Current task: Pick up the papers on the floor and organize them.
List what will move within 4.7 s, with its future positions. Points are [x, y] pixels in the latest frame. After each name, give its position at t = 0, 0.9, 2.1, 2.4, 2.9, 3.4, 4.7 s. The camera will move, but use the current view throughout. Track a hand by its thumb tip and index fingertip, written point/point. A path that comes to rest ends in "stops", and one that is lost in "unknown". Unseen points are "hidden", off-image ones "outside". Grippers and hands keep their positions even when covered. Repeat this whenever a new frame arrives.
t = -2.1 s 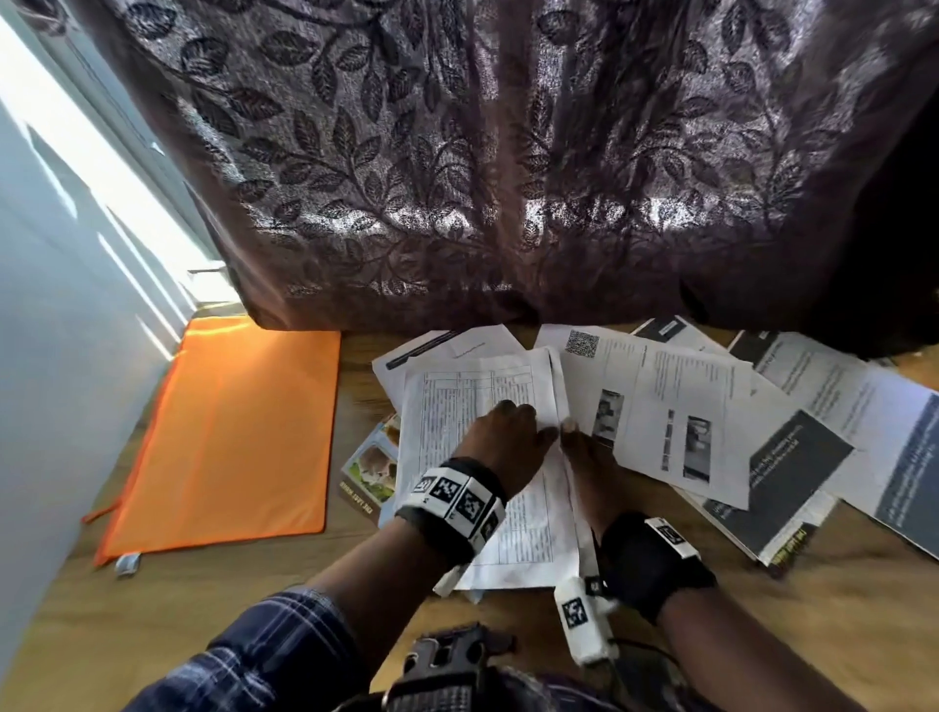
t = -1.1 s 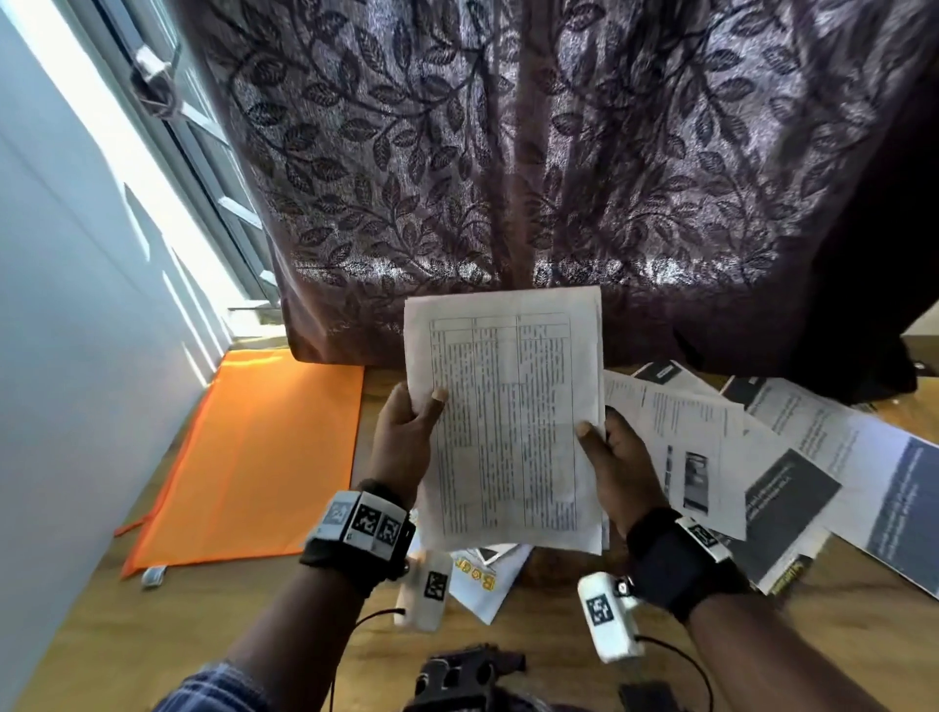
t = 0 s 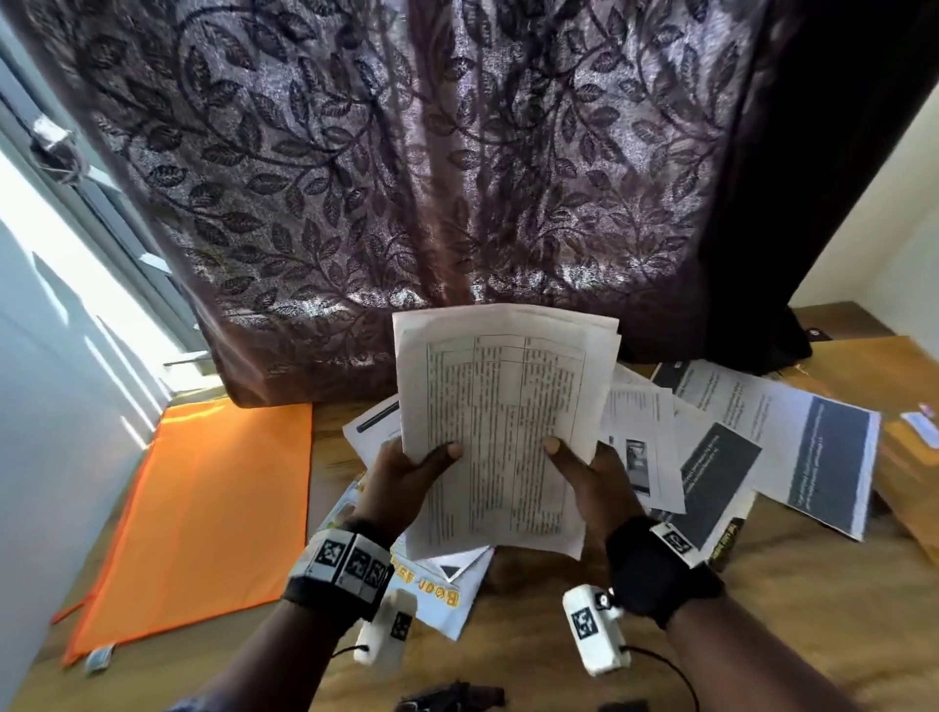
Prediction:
stack of printed papers: [502, 430] [868, 501] [799, 502] [842, 518] [874, 513] [902, 458] [642, 453]
sheet with photos and QR code: [643, 440] [632, 431] [751, 496] [764, 486] [792, 484] [810, 434] [633, 446]
blinkit sheet: [376, 432] [376, 432] [376, 432] [376, 432] [376, 432] [376, 432] [449, 456]
left hand: [456, 446]/[455, 439] [670, 501]/[642, 459] [763, 433]/[742, 445] [723, 463]/[679, 427] [748, 490]/[693, 435] [719, 401]/[706, 390] [533, 510]/[537, 473]
right hand: [549, 440]/[543, 430] [927, 512]/[906, 525] [848, 497]/[834, 500] [853, 501]/[835, 506] [840, 485]/[832, 478] [857, 464]/[848, 445] [655, 477]/[664, 454]

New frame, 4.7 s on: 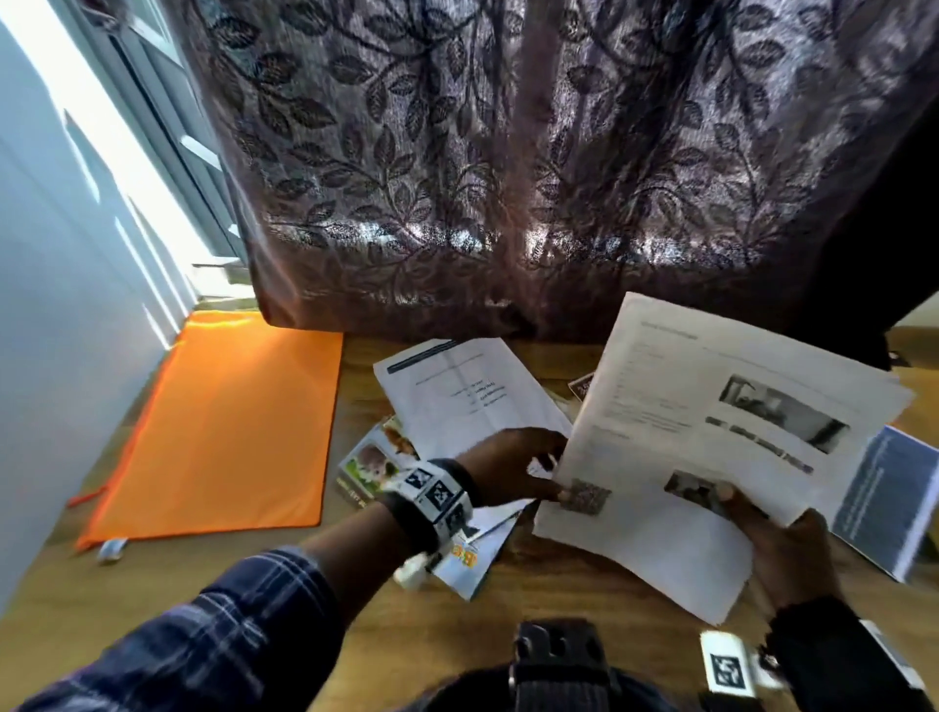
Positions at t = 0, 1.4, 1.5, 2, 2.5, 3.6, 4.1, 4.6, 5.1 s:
stack of printed papers: [704, 455] [685, 516] [684, 515] [690, 529] [698, 525] [621, 446] [597, 433] [562, 454] [535, 471]
sheet with photos and QR code: [704, 448] [686, 509] [685, 508] [693, 519] [697, 517] hidden hidden hidden hidden
blinkit sheet: [469, 411] [491, 436] [521, 447] [535, 472] [543, 472] [608, 446] [563, 427] [516, 448] [497, 471]
3566 Kitchen sheet: [675, 375] [675, 375] [675, 375] [675, 375] [675, 375] [675, 375] [675, 375] [675, 375] [686, 448]
left hand: [570, 490]/[577, 452] [601, 441]/[579, 443] [646, 477]/[617, 463] [560, 457]/[529, 389] [546, 397]/[533, 388] [560, 395]/[557, 392] [563, 473]/[547, 425] [530, 456]/[525, 447] [505, 479]/[494, 467]
right hand: [720, 485]/[723, 459] [713, 530]/[720, 521] [713, 530]/[719, 520] [715, 528]/[722, 519] [719, 528]/[726, 517] [665, 449]/[672, 433] [642, 476]/[642, 442] [756, 436]/[756, 446] [728, 450]/[772, 422]

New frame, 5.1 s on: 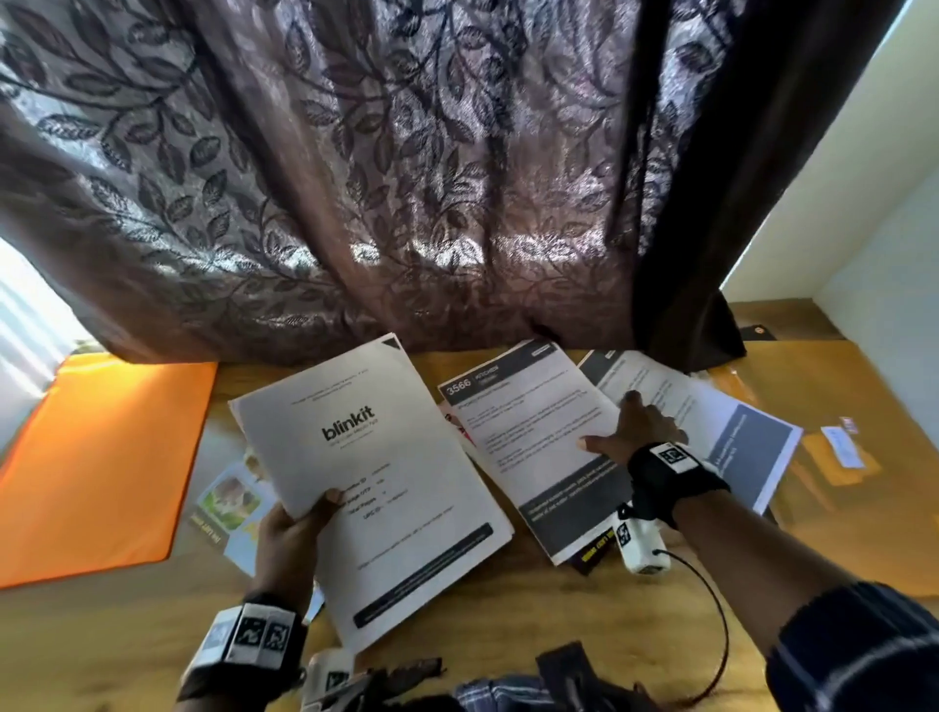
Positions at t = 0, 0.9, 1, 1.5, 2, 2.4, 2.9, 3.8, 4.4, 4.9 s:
stack of printed papers: [374, 484] [386, 499] [383, 495] [365, 506] [363, 528] [403, 508] [483, 467] [524, 455] [509, 434] [453, 444]
blinkit sheet: [374, 484] [386, 499] [383, 495] [365, 506] [314, 584] hidden hidden hidden hidden hidden
3566 Kitchen sheet: [540, 445] [571, 469] [573, 459] [521, 485] [421, 496] [407, 507] [486, 466] [525, 454] [507, 433] [446, 444]
3791 sheet with dark bands: [701, 426] [701, 426] [701, 426] [701, 426] [701, 426] [701, 426] [701, 426] [701, 426] [701, 426] [657, 433]
left hand: [337, 496]/[332, 485] [343, 502]/[339, 490] [340, 497]/[335, 485] [332, 500]/[328, 487] [311, 465]/[338, 478] [353, 505]/[364, 481] [424, 472]/[422, 440] [469, 471]/[467, 437] [466, 469]/[470, 442] [427, 476]/[428, 451]
right hand: [581, 443]/[628, 410] [639, 475]/[644, 472] [644, 474]/[643, 470] [578, 501]/[587, 500] [494, 511]/[491, 505] [469, 507]/[496, 473] [534, 477]/[552, 436] [578, 469]/[582, 420] [558, 471]/[550, 446] [693, 419]/[710, 397]

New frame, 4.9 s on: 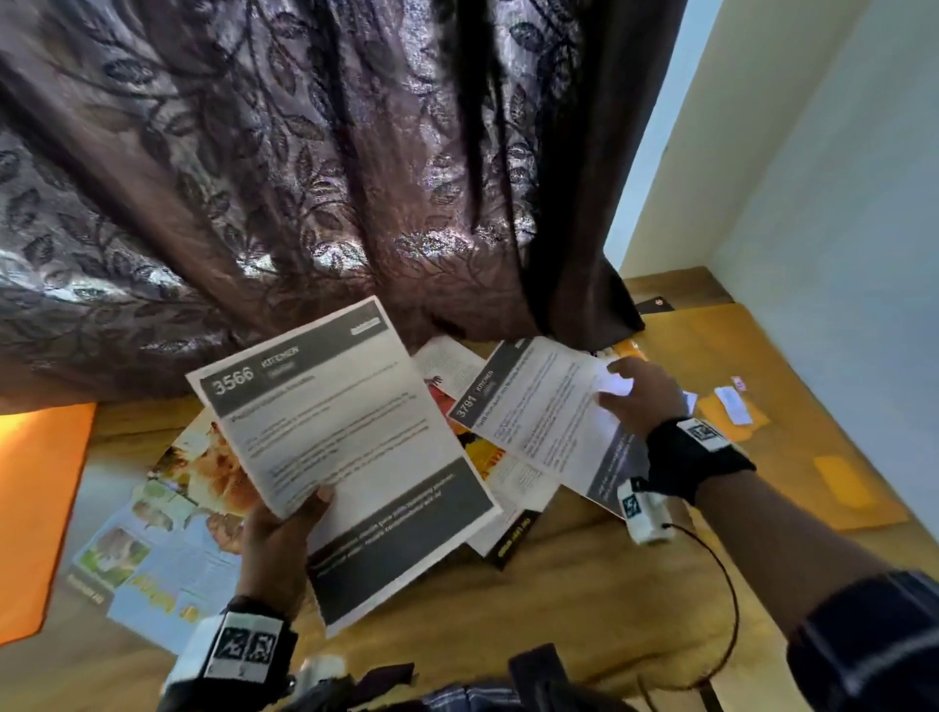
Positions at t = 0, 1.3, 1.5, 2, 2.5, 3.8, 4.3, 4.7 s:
stack of printed papers: [349, 458] [392, 489] [400, 479] [399, 473] [412, 433] [452, 418] [412, 401] [393, 485]
3566 Kitchen sheet: [349, 458] [392, 489] [400, 479] [399, 473] [411, 438] [452, 418] [412, 401] [393, 485]
3791 sheet with dark bands: [565, 415] [552, 450] [530, 422] [533, 512] hidden hidden hidden hidden
left hand: [325, 496]/[319, 470] [346, 523]/[347, 494] [347, 511]/[350, 484] [329, 485]/[335, 457] [332, 456]/[319, 421] [383, 464]/[381, 430] [360, 472]/[369, 445] [330, 528]/[317, 488]
right hand: [595, 398]/[610, 374] [579, 455]/[580, 451] [532, 457]/[527, 441] [458, 469]/[456, 438] [466, 455]/[477, 416] [471, 463]/[472, 435] [459, 465]/[459, 450] [458, 501]/[456, 490]

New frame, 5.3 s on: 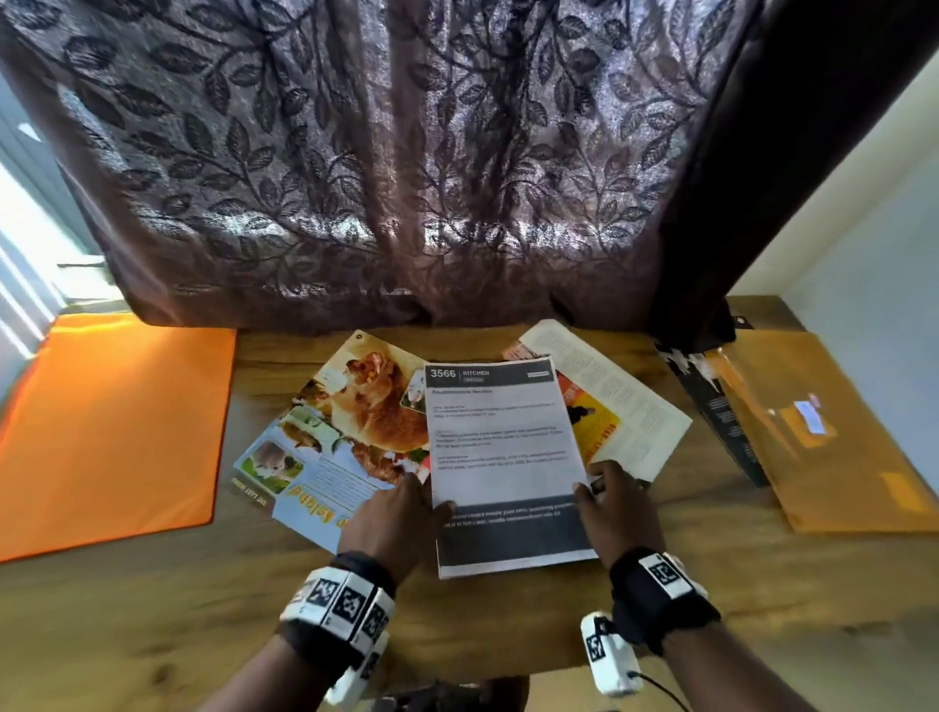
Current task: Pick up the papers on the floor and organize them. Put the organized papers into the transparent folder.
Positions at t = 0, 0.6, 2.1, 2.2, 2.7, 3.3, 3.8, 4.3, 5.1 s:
transparent orange folder: [822, 430] [822, 430] [829, 434] [823, 440] [806, 485] [533, 503] [373, 492] [368, 487] [343, 481]
left hand: [449, 500]/[423, 502] [591, 478]/[570, 478] [813, 460]/[763, 409] [800, 462]/[754, 410] [755, 513]/[712, 440] [452, 577]/[433, 513] [291, 551]/[266, 495] [292, 557]/[278, 511] [249, 520]/[257, 494]
right hand: [577, 485]/[590, 476] [661, 490]/[666, 481] [925, 505]/[926, 504] [916, 514]/[919, 509] [910, 576]/[923, 548] [631, 592]/[642, 559] [483, 490]/[493, 478] [311, 526]/[271, 485] [339, 465]/[330, 402]

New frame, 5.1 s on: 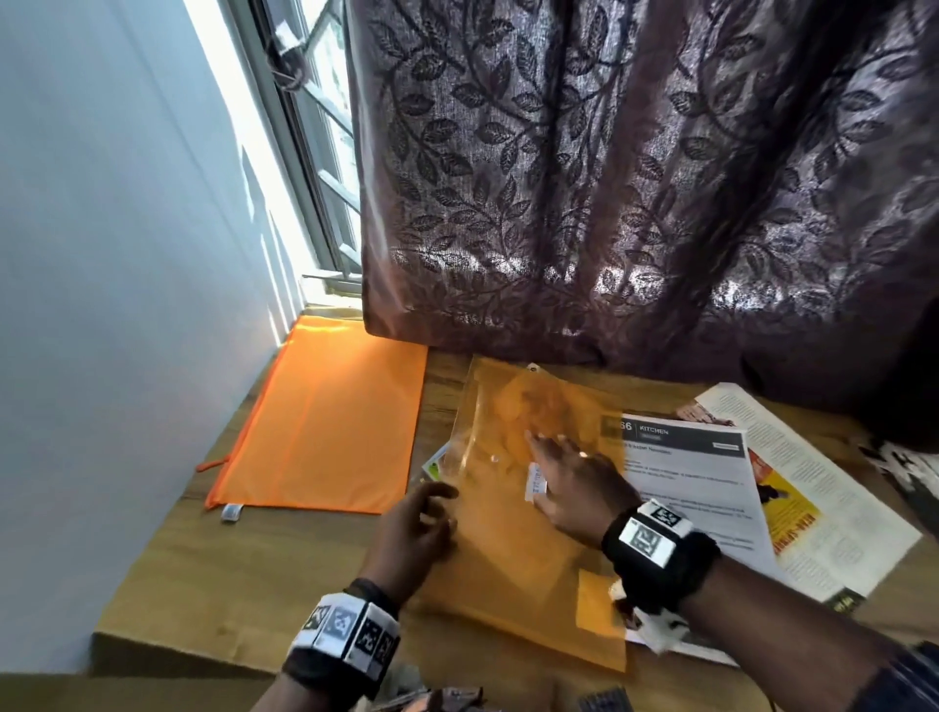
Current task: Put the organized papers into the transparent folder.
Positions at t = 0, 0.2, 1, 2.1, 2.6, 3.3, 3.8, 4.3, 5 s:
stack of printed papers: [693, 514] [693, 514] [693, 514] [693, 514] [663, 578] [676, 581] [680, 563] [660, 490] [703, 427]
3566 Kitchen sheet: [693, 514] [693, 514] [693, 514] [693, 514] [669, 595] [680, 595] [680, 579] [673, 535] [702, 430]
transparent orange folder: [525, 506] [509, 495] [409, 333] [403, 520] [423, 513] stops
left hand: [446, 523]/[459, 501] [434, 485]/[453, 465] [292, 331]/[221, 236] [351, 466]/[319, 418] [572, 551]/[583, 528] [650, 543]/[610, 482] [643, 532]/[615, 481] [615, 478]/[578, 430] [656, 410]/[629, 360]
right hand: [529, 491]/[525, 429] [493, 454]/[461, 419] [477, 303]/[482, 289] [479, 491]/[496, 485] [730, 525]/[750, 522] [731, 528]/[786, 528] [722, 514]/[731, 506] [761, 491]/[760, 461] [775, 441]/[792, 412]

